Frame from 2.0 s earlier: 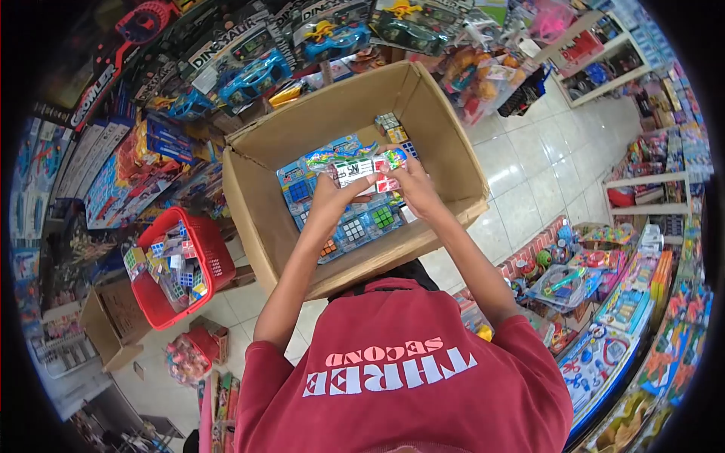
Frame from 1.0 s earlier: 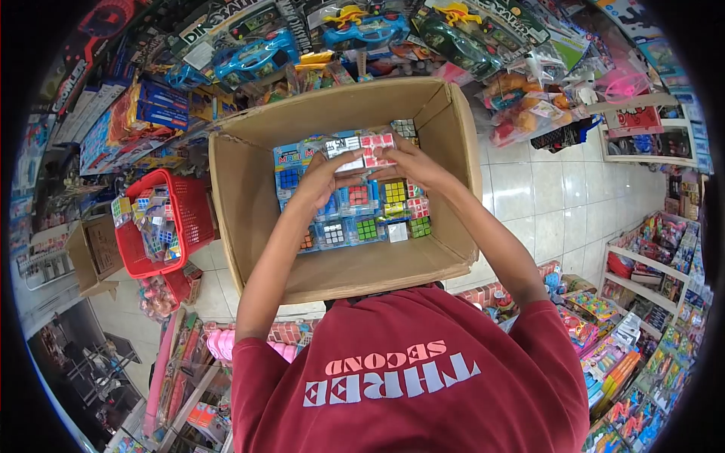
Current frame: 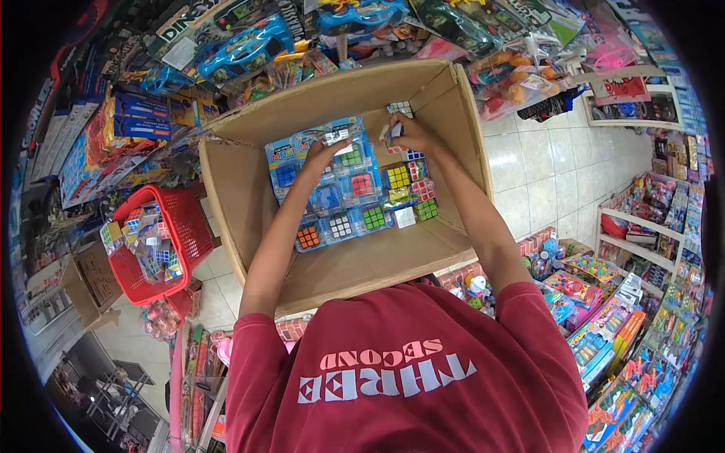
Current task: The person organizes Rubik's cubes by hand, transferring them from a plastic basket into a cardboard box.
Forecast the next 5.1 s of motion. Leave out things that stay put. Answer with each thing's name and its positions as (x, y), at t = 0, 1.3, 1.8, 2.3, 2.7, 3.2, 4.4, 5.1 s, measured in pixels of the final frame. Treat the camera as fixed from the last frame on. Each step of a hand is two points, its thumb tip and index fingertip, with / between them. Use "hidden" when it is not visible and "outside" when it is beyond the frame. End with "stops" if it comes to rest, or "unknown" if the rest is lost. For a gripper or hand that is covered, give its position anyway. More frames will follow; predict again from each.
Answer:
small wrapped cube with white and green faces: (335, 138) (370, 127) (387, 130) (389, 136) (394, 134) (422, 184) hidden hidden
small wrapped cube with red and blue faces: (395, 137) (413, 147) (413, 151) (413, 151) (413, 151) (413, 151) (413, 151) hidden
left hand: (349, 138)/(340, 150) (374, 140)/(365, 117) (384, 141)/(379, 124) (390, 148)/(387, 125) (390, 147)/(381, 126) (384, 324)/(395, 312) (293, 327)/(294, 325) (144, 311)/(142, 306)
right hand: (388, 143)/(388, 128) (385, 118)/(386, 114) (397, 133)/(393, 124) (404, 135)/(395, 127) (407, 114)/(402, 106) (426, 258)/(416, 249) (314, 288)/(319, 286) (152, 295)/(155, 290)

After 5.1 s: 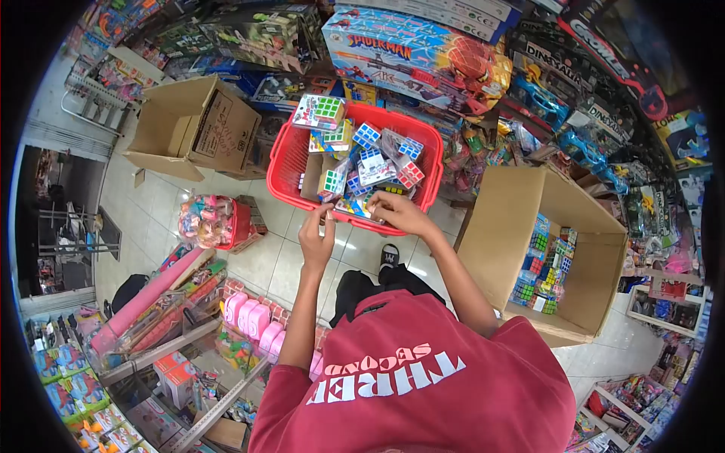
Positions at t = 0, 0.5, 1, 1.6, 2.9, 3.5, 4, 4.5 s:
blue-and-white cube pack with yellow face: (358, 206) (338, 176) (342, 177) (335, 159) (307, 166) (325, 192) (385, 224) (465, 302)
Magic Cube pack with blue face: (375, 169) (375, 169) (375, 169) hidden (351, 162) (351, 187) (424, 240) (502, 329)
left hand: (330, 214)/(330, 207) (324, 189)/(329, 175) (318, 172)/(327, 163) (328, 150)/(334, 153) (304, 144)/(317, 151) (337, 171)/(344, 185) (400, 202)/(417, 211) (478, 284)/(486, 292)
right hand: (371, 211)/(369, 209) (329, 192)/(347, 174) (351, 188)/(364, 175) (355, 152)/(355, 155) (367, 179)/(356, 172) (353, 183)/(350, 186) (449, 254)/(445, 234) (471, 341)/(511, 337)

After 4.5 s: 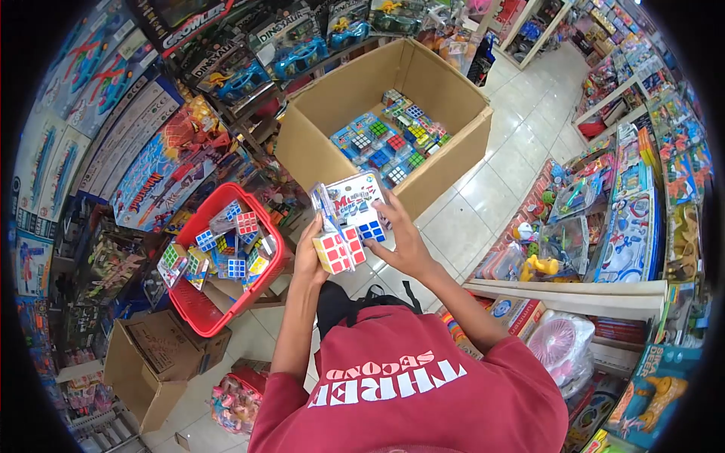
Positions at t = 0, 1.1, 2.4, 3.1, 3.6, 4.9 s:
blue-and-white cube pack with yellow face: (335, 232) (284, 144) (370, 87) (396, 162) stops
Magic Cube pack with blue face: (362, 208) (369, 168) (383, 144) (378, 177) (379, 187) (373, 184)
left hand: (318, 214)/(336, 208) (267, 149)/(279, 141) (365, 91)/(348, 102) (380, 192)/(372, 186) (375, 200)/(370, 197) (384, 248)/(387, 247)
right hand: (371, 243)/(379, 201) (390, 179)/(364, 163) (387, 83)/(373, 94) (405, 173)/(393, 164) (414, 176)/(392, 170) (457, 195)/(451, 198)

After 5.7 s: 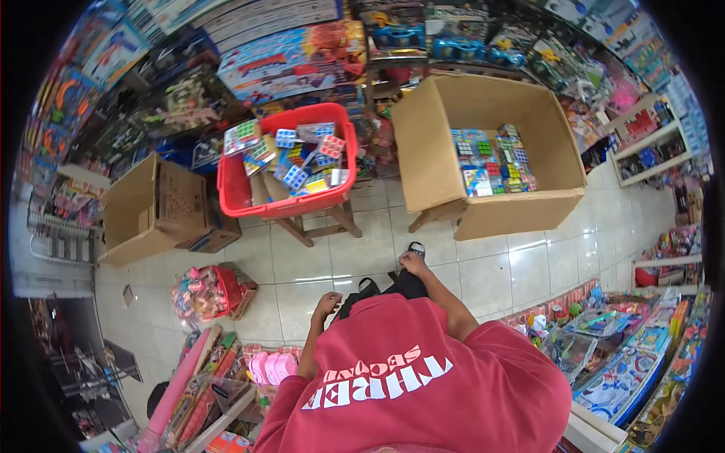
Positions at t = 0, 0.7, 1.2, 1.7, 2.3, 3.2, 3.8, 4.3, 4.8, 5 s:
Magic Cube pack with orange face: hidden hidden (282, 169) (263, 167) (268, 162) (279, 149) (430, 171) (494, 150) (495, 114) (493, 111)
blue-and-white cube pack with green face: hidden hidden hidden hidden (304, 130) (291, 152) (459, 196) (545, 193) (518, 164) (511, 178)
left hand: (341, 295)/(342, 296) (257, 208)/(262, 205) (269, 183)/(269, 168) (254, 166)/(268, 162) (252, 156)/(264, 153) (265, 136)/(285, 138) (415, 148)/(434, 155) (480, 135)/(491, 138) (486, 104)/(487, 107) (483, 102)/(483, 104)
right hand: (398, 259)/(399, 260) (287, 204)/(291, 208) (290, 165)/(299, 170) (274, 145)/(279, 128) (314, 128)/(315, 121) (303, 155)/(310, 134) (433, 204)/(474, 185) (537, 219)/(558, 200) (522, 177)/(523, 162) (516, 189)/(511, 173)

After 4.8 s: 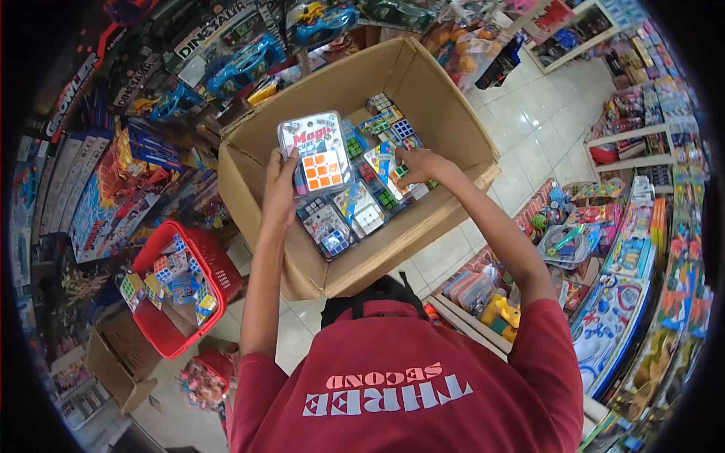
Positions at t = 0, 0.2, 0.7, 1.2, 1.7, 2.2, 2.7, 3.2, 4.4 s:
Magic Cube pack with orange face: (315, 154) (313, 148) (326, 145) (388, 146) (418, 174) (419, 172) (420, 174) (419, 174) (417, 167)
blue-and-white cube pack with green face: (391, 170) (392, 182) (389, 191) (402, 184) (392, 181) (391, 180) (391, 179) (392, 180) (417, 192)
left hand: (294, 151)/(300, 150) (293, 146)/(296, 144) (314, 143)/(316, 138) (382, 139)/(381, 142) (405, 213)/(397, 185) (405, 210)/(398, 182) (404, 210)/(398, 182) (405, 211)/(404, 174) (378, 285)/(391, 282)
right hand: (402, 188)/(399, 159) (401, 202)/(392, 170) (391, 205)/(398, 189) (414, 163)/(388, 132) (429, 192)/(411, 169) (424, 187)/(420, 173) (426, 187)/(421, 174) (425, 189)/(421, 172) (475, 237)/(455, 239)

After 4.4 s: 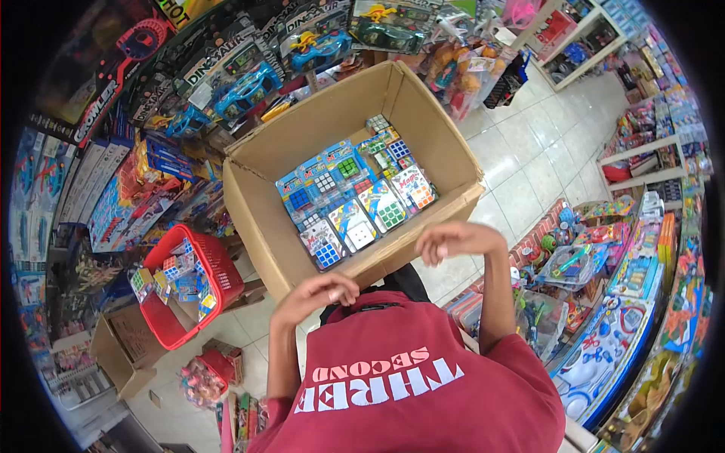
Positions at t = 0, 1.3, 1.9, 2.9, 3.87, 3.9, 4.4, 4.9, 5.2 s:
Magic Cube pack with orange face: hidden hidden hidden (170, 291) (158, 307) (157, 307) (139, 327) (134, 333) (134, 332)
Magic Cube pack with red and blue faces: hidden hidden hidden hidden (156, 278) (153, 279) (139, 313) (139, 326) (146, 337)
Magic Cube pack with blue and orange faces: hidden hidden hidden hidden (149, 281) (149, 281) (149, 281) (142, 288) (152, 305)
left hand: (340, 290)/(356, 289) (296, 365)/(298, 364) (198, 370)/(201, 365) (151, 304)/(153, 296) (150, 304)/(156, 296) (149, 305)/(154, 294) (132, 323)/(136, 319) stops
right hand: (437, 251)/(421, 253) (342, 339)/(347, 338) (215, 359)/(218, 359) (176, 288)/(175, 286) (159, 279)/(161, 269) (157, 282)/(160, 273) (138, 313)/(140, 308) (146, 290)/(140, 280) (149, 312)/(158, 295)

